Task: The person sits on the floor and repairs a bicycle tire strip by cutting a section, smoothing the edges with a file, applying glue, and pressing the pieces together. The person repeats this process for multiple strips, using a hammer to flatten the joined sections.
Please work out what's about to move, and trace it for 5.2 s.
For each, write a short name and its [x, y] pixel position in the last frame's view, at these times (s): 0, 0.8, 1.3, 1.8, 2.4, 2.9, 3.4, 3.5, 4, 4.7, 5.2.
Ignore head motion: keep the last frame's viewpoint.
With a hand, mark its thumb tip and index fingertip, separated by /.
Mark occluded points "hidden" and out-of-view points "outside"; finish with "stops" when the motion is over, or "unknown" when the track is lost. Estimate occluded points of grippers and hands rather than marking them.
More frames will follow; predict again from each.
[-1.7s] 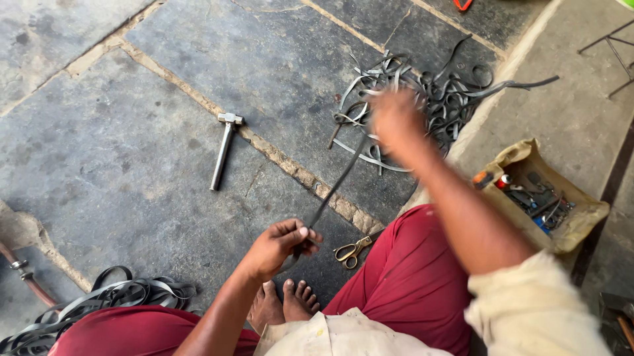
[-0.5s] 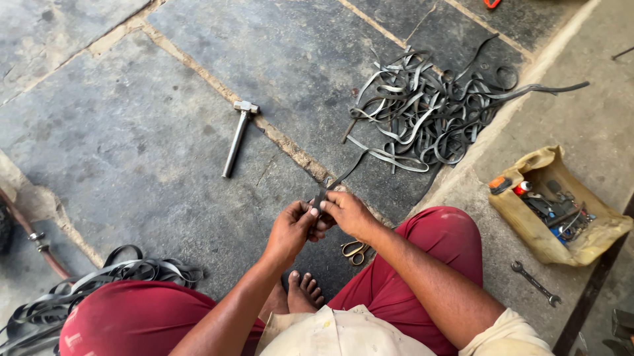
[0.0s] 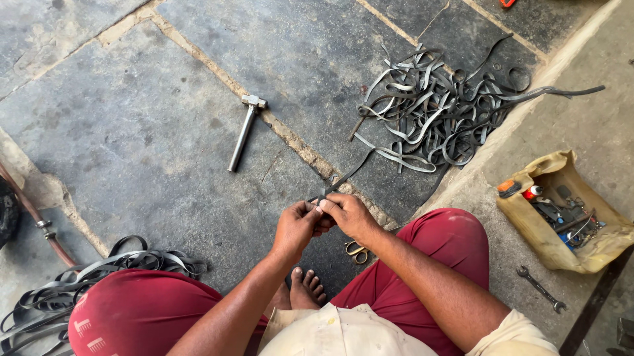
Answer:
long black rubber strip: [321, 199] [326, 204] [326, 198] [330, 207] [327, 201] [326, 200] [329, 201] [325, 201] [328, 203] stops
left hand: [319, 207]/[321, 215] [321, 206]/[330, 212] [319, 208]/[326, 218] [324, 213]/[324, 224] [321, 211]/[329, 220] [320, 209]/[325, 221] [319, 207]/[327, 211] [304, 198]/[315, 188] [317, 196]/[334, 213] [322, 211]/[330, 219] [322, 213]/[330, 221]
right hand: [323, 202]/[323, 213] [326, 200]/[326, 203] [337, 186]/[324, 195] [333, 188]/[329, 204] [340, 184]/[325, 192] [337, 189]/[327, 200] [325, 203]/[329, 205] [322, 210]/[325, 207] [324, 207]/[324, 207] [337, 187]/[332, 203] [325, 204]/[328, 207]

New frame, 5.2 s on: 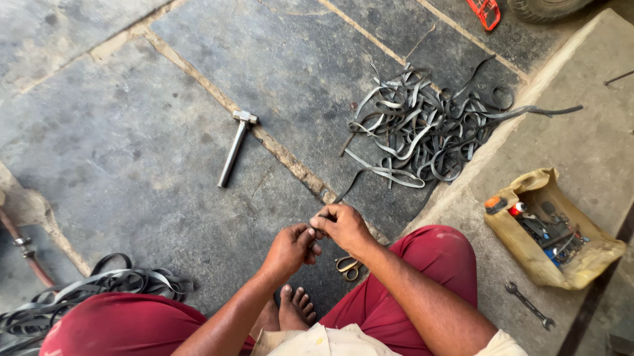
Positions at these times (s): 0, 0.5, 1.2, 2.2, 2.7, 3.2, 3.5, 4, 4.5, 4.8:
long black rubber strip: [319, 223] [312, 222] [315, 225] [337, 215] [330, 221] [333, 222] [339, 221] [336, 220] [338, 235] [337, 228]
gray sandpaper-wrapped wooden file block: hidden hidden [460, 307] [387, 226] [370, 227] [348, 256] [369, 213] [387, 209] [379, 234] [384, 215]
left hand: [312, 229]/[320, 238] [305, 227]/[312, 236] [311, 230]/[316, 235] [327, 227]/[338, 221] [326, 228]/[330, 223] [327, 229]/[331, 227] [342, 245]/[348, 241] [340, 246]/[344, 238] [331, 246]/[338, 238] [346, 255]/[353, 248]
right hand: [315, 221]/[318, 223] [356, 186]/[350, 176] [462, 319]/[473, 302] [407, 210]/[373, 205] [385, 212]/[353, 212] [343, 251]/[366, 213] [365, 196]/[389, 169] [383, 201]/[414, 177] [379, 222]/[402, 194] [378, 207]/[403, 182]

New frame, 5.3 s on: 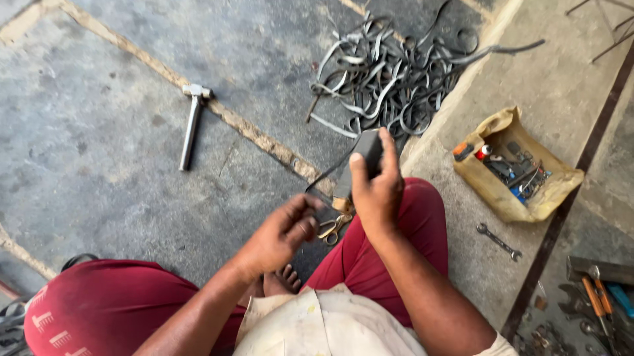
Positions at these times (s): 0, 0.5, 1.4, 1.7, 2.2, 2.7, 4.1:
gray sandpaper-wrapped wooden file block: [358, 170] [343, 204] [331, 236] [359, 168] [362, 177] [342, 219] [358, 191]
left hand: [313, 223]/[322, 210] [304, 220]/[313, 207] [305, 215]/[309, 209] [321, 223]/[326, 215] [311, 220]/[317, 210] [306, 218]/[317, 204] [303, 210]/[303, 213]
right hand: [352, 171]/[376, 144] [341, 192]/[357, 162] [330, 212]/[352, 169] [353, 161]/[381, 131] [358, 164]/[386, 133] [339, 199]/[360, 162] [340, 203]/[352, 187]

